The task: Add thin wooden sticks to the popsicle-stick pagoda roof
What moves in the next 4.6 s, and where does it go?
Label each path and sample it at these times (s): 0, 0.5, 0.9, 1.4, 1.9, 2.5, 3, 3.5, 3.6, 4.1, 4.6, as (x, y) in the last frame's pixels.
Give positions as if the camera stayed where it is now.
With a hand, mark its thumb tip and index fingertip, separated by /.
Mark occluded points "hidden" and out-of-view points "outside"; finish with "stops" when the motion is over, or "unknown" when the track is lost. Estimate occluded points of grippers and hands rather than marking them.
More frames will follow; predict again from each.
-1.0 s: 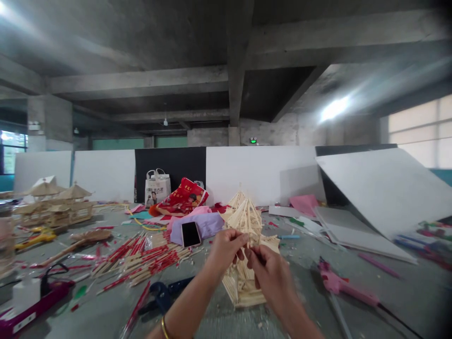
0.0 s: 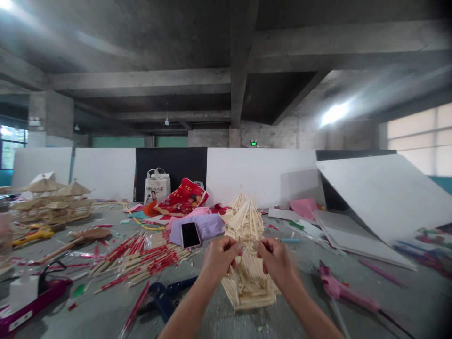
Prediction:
thin wooden stick: (249, 242) (257, 243) (259, 242) (255, 240) (249, 239) stops
left hand: (240, 243)/(241, 252) (249, 231)/(250, 232) (250, 231)/(249, 233) (245, 230)/(245, 232) (239, 233)/(240, 234) (240, 237)/(241, 238) (240, 239)/(241, 239) (238, 241)/(240, 241) stops

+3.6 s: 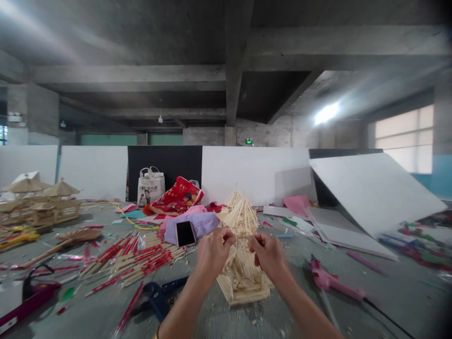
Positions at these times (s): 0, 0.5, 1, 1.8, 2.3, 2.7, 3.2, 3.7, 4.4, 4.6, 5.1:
left hand: (233, 238)/(234, 239) (232, 239)/(233, 238) (231, 240)/(232, 240) (232, 241)/(233, 241) (233, 242)/(234, 242) (233, 243)/(234, 243) (232, 244)/(233, 243) (233, 244)/(234, 244) (234, 244)/(235, 244) (234, 244)/(235, 245) (244, 239)/(247, 244)

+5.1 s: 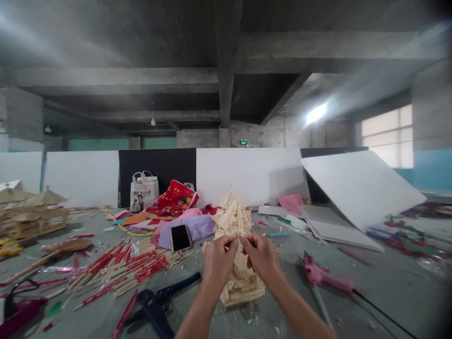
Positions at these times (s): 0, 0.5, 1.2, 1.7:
thin wooden stick: (239, 238) (241, 244) (218, 270) (190, 289)
left hand: (238, 239)/(241, 245) (242, 244)/(243, 248) (205, 268)/(212, 250) (185, 290)/(192, 285)
right hand: (243, 237)/(244, 249) (242, 249)/(243, 262) (222, 277)/(224, 292) (196, 297)/(196, 310)

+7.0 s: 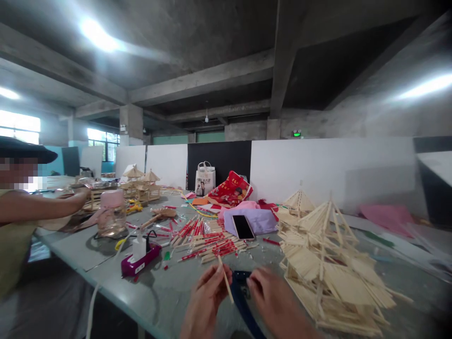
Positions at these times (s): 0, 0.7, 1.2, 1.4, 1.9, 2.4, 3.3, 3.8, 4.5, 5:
thin wooden stick: (225, 280) (354, 294) (334, 225) (334, 227) (340, 232) (350, 238) (347, 236) (347, 234) (348, 238) (346, 239)
dark blue cutting pliers: (239, 289) (236, 278) stops
left hand: (226, 269)/(228, 269) (356, 281)/(349, 292) (335, 220)/(330, 219) (333, 221)/(329, 220) (340, 220)/(334, 218) (346, 220)/(341, 218) (343, 219)/(344, 218) (345, 224)/(346, 223) (347, 227)/(348, 226) (347, 229)/(348, 231)
right hand: (250, 282)/(248, 286) (366, 306)/(361, 317) (372, 277)/(365, 280) (358, 268)/(355, 277) (358, 255)/(352, 262) (356, 246)/(354, 254) (349, 244)/(351, 249) unknown

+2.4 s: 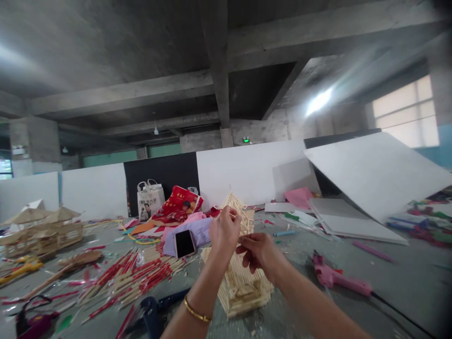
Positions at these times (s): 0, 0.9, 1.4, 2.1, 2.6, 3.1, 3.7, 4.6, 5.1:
left hand: (238, 217)/(236, 216) (235, 217)/(238, 215) (237, 220)/(241, 219) (238, 223)/(242, 221) (238, 224)/(242, 225) (238, 224)/(242, 225) (239, 225)/(241, 227) (237, 225)/(243, 224) (237, 225)/(242, 222)

